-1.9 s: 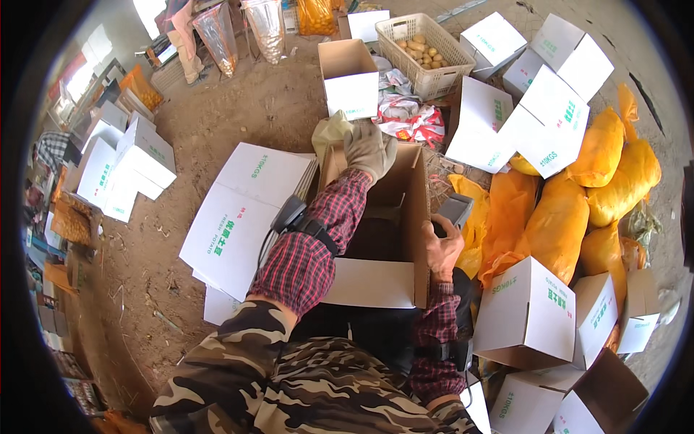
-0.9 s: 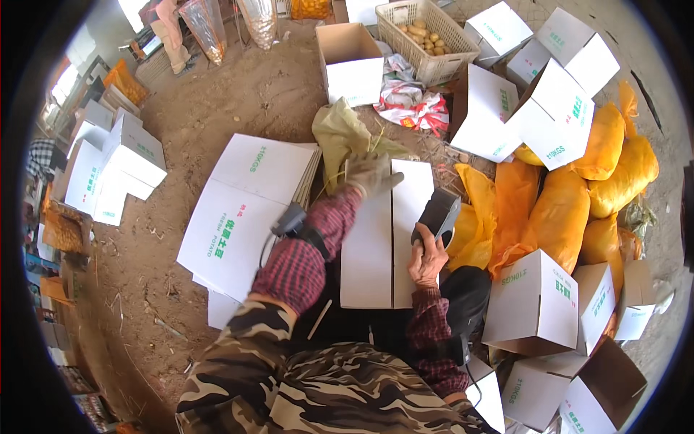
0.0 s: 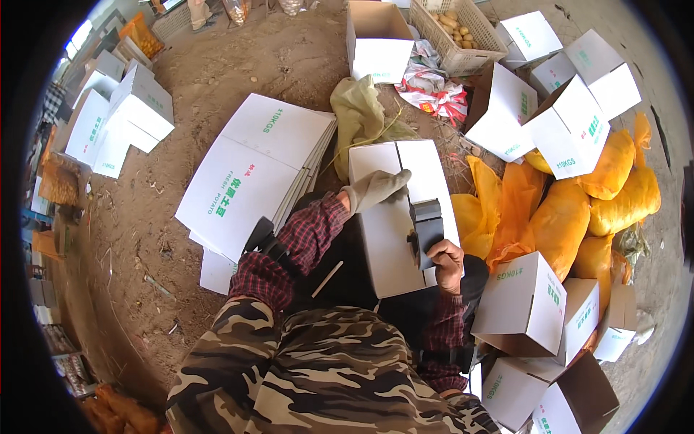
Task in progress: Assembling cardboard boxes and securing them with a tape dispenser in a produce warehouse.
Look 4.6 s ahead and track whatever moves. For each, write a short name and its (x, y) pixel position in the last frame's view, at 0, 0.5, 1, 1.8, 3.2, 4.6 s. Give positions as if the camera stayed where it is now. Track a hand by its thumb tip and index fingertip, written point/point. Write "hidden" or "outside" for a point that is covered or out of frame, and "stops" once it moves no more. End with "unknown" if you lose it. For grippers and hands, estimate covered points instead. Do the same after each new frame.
gray handheld tape dispenser: (426, 231) (420, 226) (414, 210) (434, 331) (406, 232) (447, 179)
white cardboard potato box: (402, 217) (398, 214) (394, 216) (397, 222) (65, 100) (65, 100)
white cardboard potato box: (252, 174) (252, 174) (252, 174) (252, 174) (246, 177) (397, 191)
left hand: (406, 174)/(401, 191) (412, 191)/(413, 195) (369, 134)/(362, 134) (396, 138)/(384, 135) (240, 244)/(218, 253) (433, 124)/(400, 112)
right hand: (435, 257)/(429, 256) (435, 252)/(427, 249) (431, 229)/(422, 225) (450, 344)/(439, 344) (410, 229)/(399, 226) (432, 185)/(432, 178)

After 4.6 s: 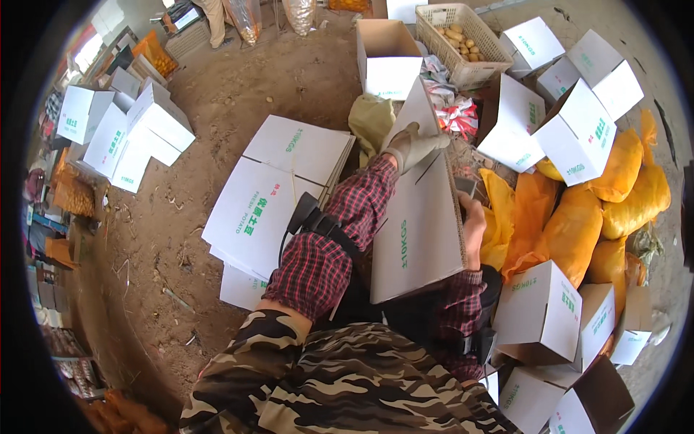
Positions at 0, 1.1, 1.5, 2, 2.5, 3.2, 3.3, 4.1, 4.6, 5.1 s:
gray handheld tape dispenser: (465, 193) (498, 211) (495, 217) (498, 222) (503, 223) (457, 215) (457, 214) (468, 224) (432, 242) (429, 236)
white cardboard potato box: (418, 206) (426, 208) (417, 206) (422, 208) (425, 221) (410, 215) (409, 215) (413, 232) (414, 227) (411, 225)
left hand: (450, 140)/(418, 129) (382, 266)/(385, 217) (416, 270)/(389, 255) (466, 148)/(453, 118) (458, 206)/(443, 192) (371, 125)/(365, 112) (383, 125)/(379, 117) (420, 171)/(403, 148) (411, 192)/(410, 186) (424, 204)/(424, 208)
right hand: (451, 200)/(450, 193) (474, 219)/(480, 210) (472, 225)/(477, 215) (473, 229)/(477, 224) (480, 233)/(482, 226) (427, 233)/(433, 219) (426, 234)/(430, 218) (473, 246)/(462, 240) (431, 270)/(426, 266) (436, 262)/(431, 257)

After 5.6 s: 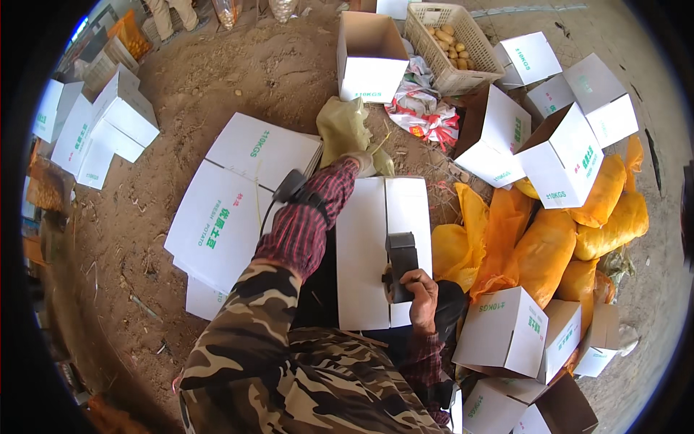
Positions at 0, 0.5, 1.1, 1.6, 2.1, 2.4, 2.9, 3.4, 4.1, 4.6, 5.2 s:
gray handheld tape dispenser: (400, 265) (403, 306) (400, 346) (371, 304) (330, 241) (396, 276) (398, 273) (433, 242) (473, 257) (472, 241) (476, 241)
white cardboard potato box: (382, 252) (383, 250) (397, 246) (301, 185) (69, 154) stops
white cardboard potato box: (236, 201) (236, 201) (236, 201) (236, 201) (236, 201) (244, 209) (255, 186) (376, 232) (390, 233) (391, 242) (393, 245)
left hand: (373, 160)/(366, 159) (399, 180)/(392, 172) (399, 185)/(397, 172) (242, 98)/(237, 105) (197, 230)/(171, 234) (224, 264)/(208, 272) (272, 231)/(277, 235) (371, 212)/(366, 203) (340, 236)/(348, 184) (378, 324)/(387, 279) (384, 299)/(365, 275)
right hand: (410, 284)/(401, 282) (417, 323)/(406, 321) (412, 326)/(402, 330) (390, 249)/(380, 243) (339, 250)/(327, 237) (400, 279)/(393, 269) (408, 278)/(398, 268) (414, 260)/(408, 248) (444, 281)/(450, 263) (446, 245)/(451, 237) (454, 241)/(458, 231)

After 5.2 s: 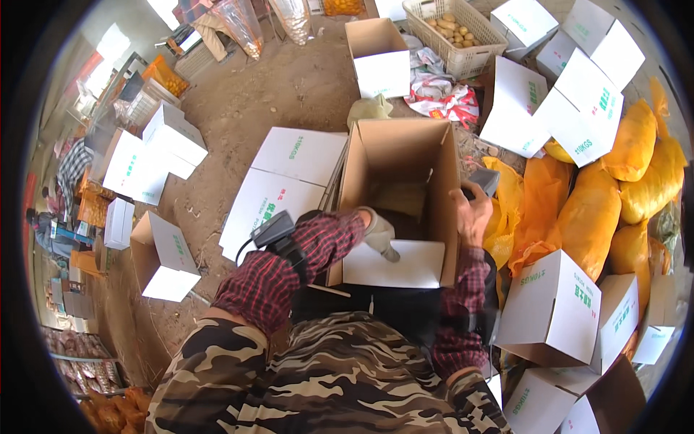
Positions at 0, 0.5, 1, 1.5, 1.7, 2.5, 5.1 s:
gray handheld tape dispenser: (481, 184) (475, 186) (482, 186) (449, 191) (434, 186) (411, 205) (452, 305)
white cardboard potato box: (399, 204) (392, 202) (404, 208) (385, 209) (379, 206) (409, 207) (421, 208)
left hand: (397, 260)/(380, 241) (431, 132)/(413, 108) (438, 205)/(428, 189) (337, 187)/(331, 163) (360, 120)/(357, 112) (398, 149)/(379, 130) (399, 146)/(392, 143)
right hand: (456, 187)/(461, 179) (445, 190)/(453, 184) (454, 195)/(461, 188) (415, 209)/(419, 195) (416, 208)/(413, 192) (428, 222)/(417, 217) (461, 268)/(454, 271)

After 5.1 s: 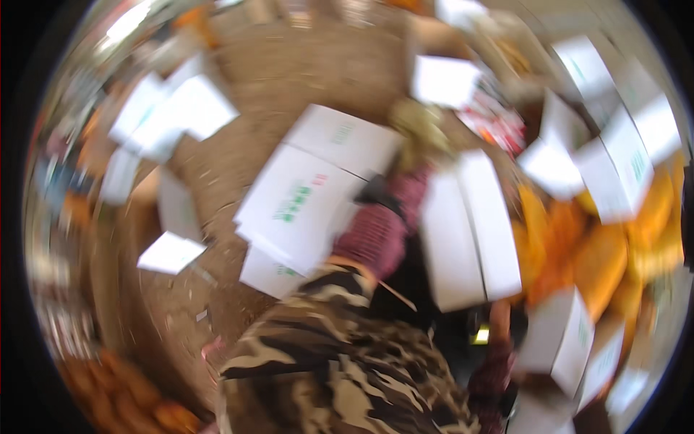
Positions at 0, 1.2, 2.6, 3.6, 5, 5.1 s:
gray handheld tape dispenser: (479, 327) (475, 274) (499, 238) (548, 218) (532, 221) (533, 219)
white cardboard potato box: (314, 184) (326, 192) (412, 190) (474, 213) (461, 213) (455, 217)
left hand: (459, 163)/(451, 158) (298, 241)/(273, 246) (416, 297)/(415, 274) (426, 224)/(435, 184) (494, 157)/(479, 138) (487, 189)/(475, 180)
right hand: (496, 294)/(486, 295) (487, 271)/(477, 264) (506, 241)/(494, 233) (531, 230)/(530, 223) (514, 221)/(512, 219) (518, 221)/(516, 219)

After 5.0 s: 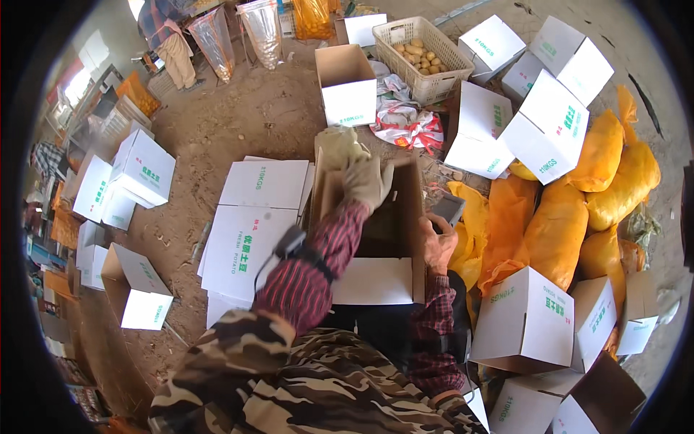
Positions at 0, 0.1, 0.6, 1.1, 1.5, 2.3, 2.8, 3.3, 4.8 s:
gray handheld tape dispenser: (446, 212) (447, 209) (449, 207) (412, 213) (415, 218) (377, 239) (381, 251) (370, 239) (397, 341)
white cardboard potato box: (371, 226) (369, 231) (374, 231) (363, 231) (372, 232) (377, 251) (365, 248) (364, 246) (389, 248)
left hand: (388, 162)/(369, 150) (392, 195)/(379, 190) (407, 222)/(393, 198) (347, 221)/(345, 203) (350, 154)/(353, 152) (363, 190)/(344, 171) (373, 217)/(376, 231) (361, 190)/(357, 191) (374, 181)/(368, 178)
right hand: (423, 218)/(424, 216) (429, 217)/(429, 215) (424, 221)/(428, 216) (383, 235)/(387, 220) (389, 241)/(389, 224) (387, 266)/(378, 266) (393, 274)/(385, 250) (387, 258)/(375, 236) (407, 315)/(401, 317)

